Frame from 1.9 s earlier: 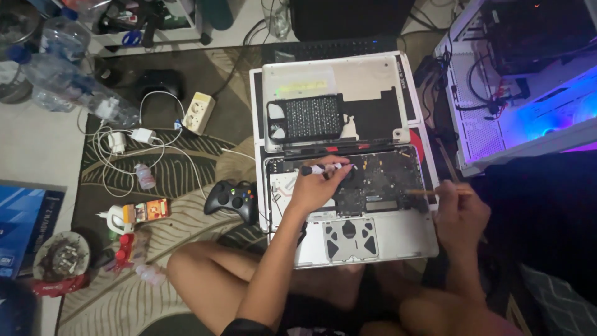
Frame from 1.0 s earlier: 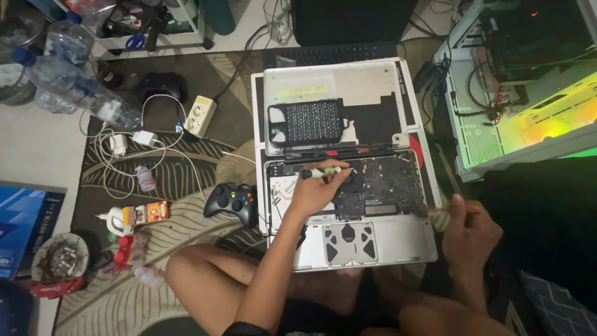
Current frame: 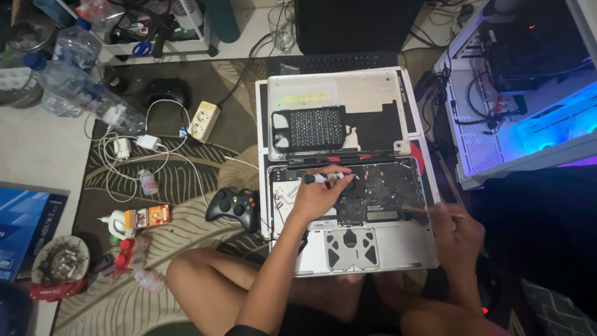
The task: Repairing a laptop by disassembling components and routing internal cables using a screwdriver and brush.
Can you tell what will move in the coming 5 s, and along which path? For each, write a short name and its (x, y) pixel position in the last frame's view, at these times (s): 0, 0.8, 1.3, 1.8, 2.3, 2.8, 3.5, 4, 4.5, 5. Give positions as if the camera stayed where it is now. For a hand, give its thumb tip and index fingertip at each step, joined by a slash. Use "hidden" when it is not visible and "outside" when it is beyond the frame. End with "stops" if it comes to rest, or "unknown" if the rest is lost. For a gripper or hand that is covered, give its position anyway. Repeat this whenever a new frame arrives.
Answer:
small wooden-handled brush: (429, 213) (439, 205) (440, 202) (436, 199) (435, 197) (438, 197) (430, 202) (427, 202) (421, 184) (430, 192)
right hand: (440, 207)/(432, 219) (451, 202)/(442, 209) (448, 203)/(440, 210) (442, 200)/(436, 205) (442, 201)/(434, 208) (450, 201)/(439, 206) (446, 193)/(437, 201) (439, 195)/(433, 203) (425, 186)/(419, 190) (439, 192)/(431, 202)

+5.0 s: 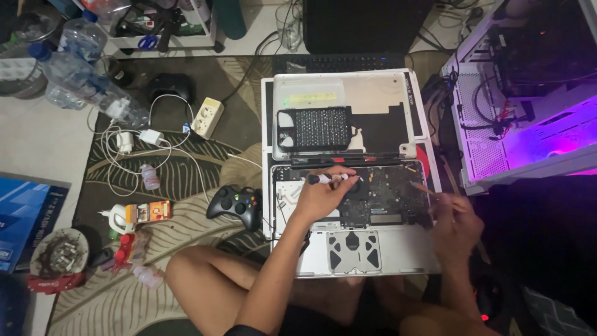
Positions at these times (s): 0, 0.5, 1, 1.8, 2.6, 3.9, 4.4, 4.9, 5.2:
small wooden-handled brush: (435, 195) (435, 206) (437, 202) (431, 184) (418, 172) (429, 208) (429, 203) stops
right hand: (443, 195)/(435, 205) (450, 204)/(435, 217) (448, 206)/(440, 207) (439, 187)/(433, 194) (422, 169)/(414, 176) (444, 203)/(437, 209) (441, 202)/(435, 206) (438, 199)/(432, 208) (441, 199)/(431, 210)

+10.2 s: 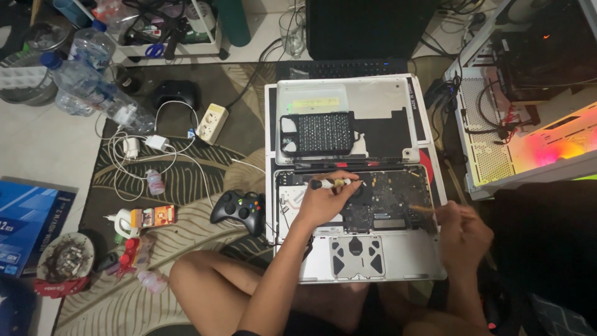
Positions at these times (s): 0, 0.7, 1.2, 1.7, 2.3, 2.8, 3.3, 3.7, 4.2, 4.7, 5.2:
small wooden-handled brush: (434, 211) (436, 215) (437, 217) (436, 217) (447, 213) (445, 216) (447, 221) (448, 212) (447, 212) (449, 212) (447, 219)
right hand: (450, 206)/(444, 209) (452, 206)/(447, 211) (453, 208)/(446, 214) (457, 209)/(447, 216) (464, 211)/(457, 215) (462, 211)/(457, 215) (465, 212)/(455, 219) (460, 210)/(454, 213) (464, 211)/(455, 214) (466, 211)/(457, 217) (468, 210)/(459, 221)

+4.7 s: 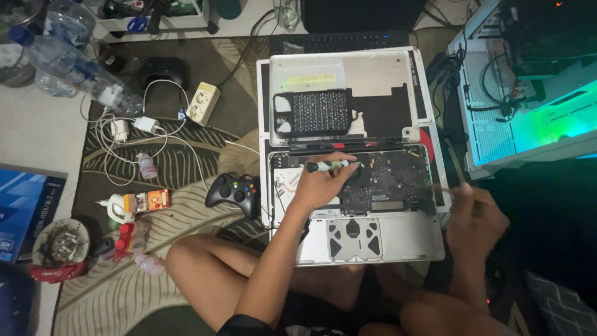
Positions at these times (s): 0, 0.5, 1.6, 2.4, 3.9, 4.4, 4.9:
small wooden-handled brush: (450, 190) (448, 198) (445, 195) (440, 200) (440, 197) (441, 194) (444, 192)
right hand: (467, 189)/(458, 195) (470, 188)/(459, 199) (452, 193)/(452, 195) (454, 192)/(444, 198) (461, 189)/(449, 193) (460, 189)/(451, 191) (455, 190)/(448, 193)

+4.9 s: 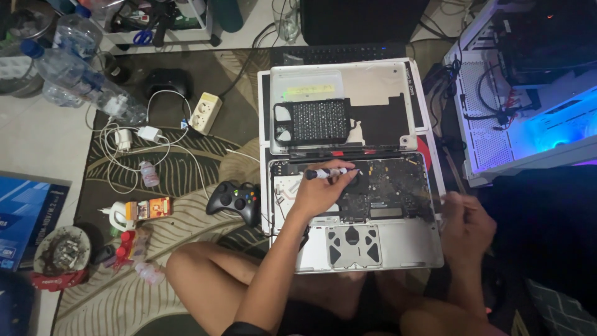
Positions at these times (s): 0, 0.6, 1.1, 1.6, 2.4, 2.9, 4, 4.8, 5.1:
small wooden-handled brush: (442, 201) (431, 209) (430, 211) (444, 190) (426, 167) (422, 188) (416, 177) (408, 196) (405, 203)
right hand: (453, 199)/(446, 202) (442, 199)/(434, 212) (441, 199)/(434, 211) (444, 192)/(440, 191) (425, 161)/(417, 170) (427, 184)/(426, 192) (418, 170)/(410, 183) (420, 186)/(411, 202) (415, 188)/(408, 200)

